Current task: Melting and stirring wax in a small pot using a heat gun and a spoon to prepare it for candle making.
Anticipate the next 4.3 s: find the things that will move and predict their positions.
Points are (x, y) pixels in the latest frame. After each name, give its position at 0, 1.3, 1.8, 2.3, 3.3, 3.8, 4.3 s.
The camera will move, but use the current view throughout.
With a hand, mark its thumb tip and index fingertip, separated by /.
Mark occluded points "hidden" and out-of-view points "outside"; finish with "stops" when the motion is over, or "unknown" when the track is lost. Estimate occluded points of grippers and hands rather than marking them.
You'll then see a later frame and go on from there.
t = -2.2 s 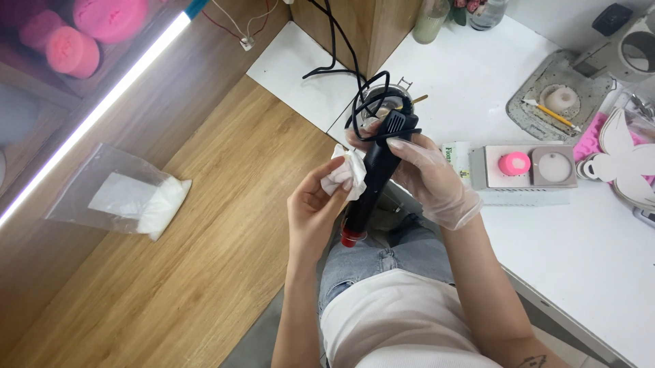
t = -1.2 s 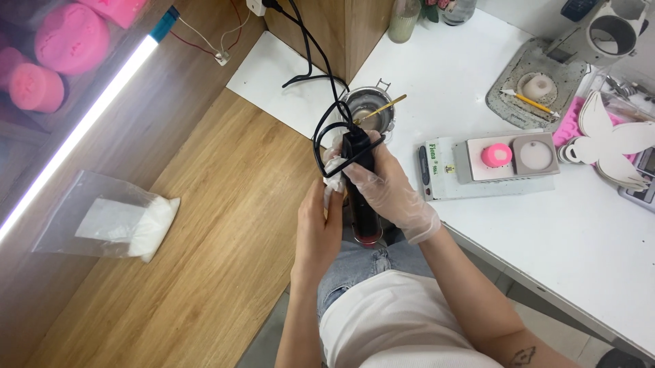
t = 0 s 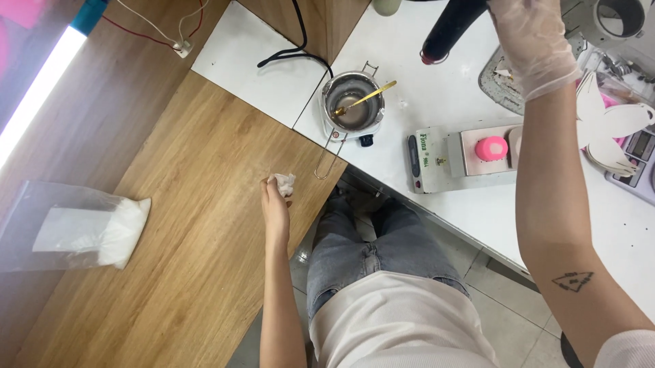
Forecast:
black heat gun with red nozzle: (458, 15) (464, 32) (547, 19) (633, 6) (445, 123) (447, 126) (462, 127)
crumpled white tissue: (283, 184) (280, 167) (289, 169) (292, 168) (296, 176) (296, 192) (318, 148)
left hand: (271, 176)/(279, 175) (277, 167)/(279, 158) (289, 170)/(289, 162) (304, 165)/(292, 160) (280, 173)/(292, 165) (285, 169)/(296, 178) (318, 125)/(318, 131)

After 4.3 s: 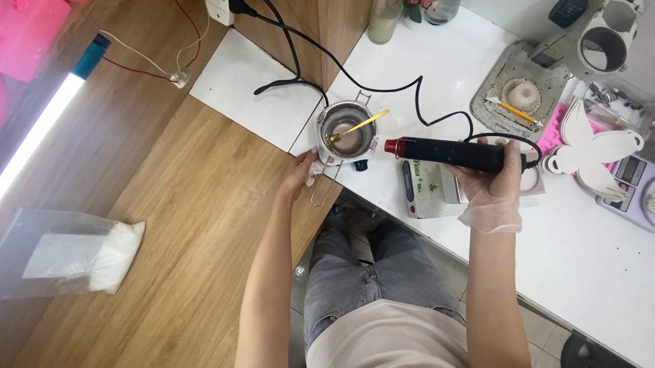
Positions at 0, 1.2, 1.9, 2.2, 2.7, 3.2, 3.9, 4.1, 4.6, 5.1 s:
black heat gun with red nozzle: (457, 153) (441, 159) (419, 168) (409, 170) (395, 175) (375, 187) (365, 195) (365, 197) (367, 198) (370, 195)
crumpled white tissue: (314, 171) (301, 175) (271, 200) (265, 206) (259, 232) (249, 267) (233, 285) (229, 283) (234, 282) (214, 292)
small white electric hot plate: (346, 140) (319, 157) (287, 181) (279, 189) (266, 208) (262, 212) stops
small steel melting pot with wire handle: (347, 130) (322, 149) (286, 178) (278, 187) (264, 206) (261, 212) stops
left hand: (314, 149)/(314, 153) (299, 161)/(297, 161) (268, 184)/(273, 184) (260, 193)/(263, 191) (255, 216)/(262, 213) (231, 256)/(246, 251) (230, 280)/(239, 281) (226, 286)/(234, 283) (231, 280)/(235, 279) (213, 295)/(215, 279)
right hand: (516, 143)/(496, 140) (505, 145)/(485, 145) (474, 148)/(459, 148) (461, 148)/(447, 151) (445, 150)/(430, 156) (424, 161)/(411, 168) (407, 171)/(396, 178) (408, 173)/(397, 181) (412, 176)/(398, 183) (416, 173)/(401, 181)

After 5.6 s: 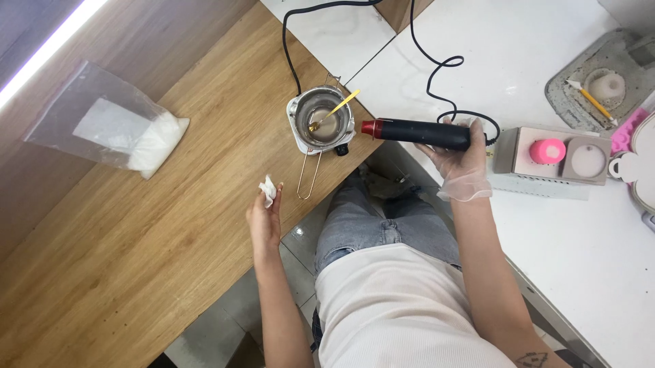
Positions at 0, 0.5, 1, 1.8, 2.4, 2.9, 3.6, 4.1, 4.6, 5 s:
crumpled white tissue: (268, 190) (269, 185) (261, 183) (277, 193) (293, 182) (300, 178) (305, 182) (317, 182) (327, 184) (330, 181)
left hand: (263, 194)/(268, 187) (269, 189)/(245, 183) (256, 189)/(252, 183) (271, 185)/(270, 191) (295, 185)/(289, 175) (300, 182)/(295, 173) (301, 186)/(298, 173) (321, 188)/(313, 173) (341, 189)/(325, 174) (335, 187)/(330, 177)

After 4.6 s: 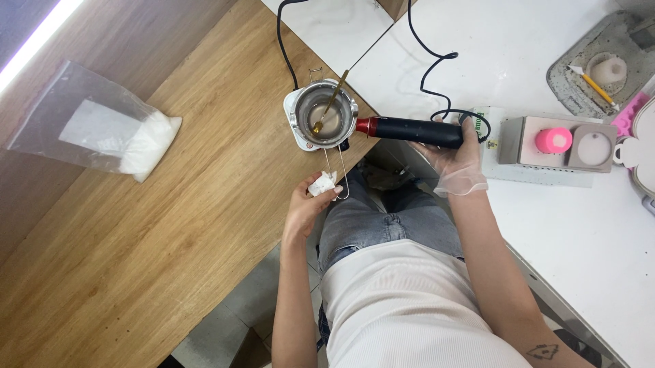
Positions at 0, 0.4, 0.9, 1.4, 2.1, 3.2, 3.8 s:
crumpled white tissue: (323, 184) (326, 181) (323, 181) (322, 185) (317, 186) (308, 180) (306, 180)
left hand: (338, 189)/(321, 174) (331, 187)/(327, 176) (325, 182)/(320, 178) (323, 185)/(320, 177) (320, 182)/(312, 177) (311, 175)/(306, 174) (307, 176)/(304, 174)

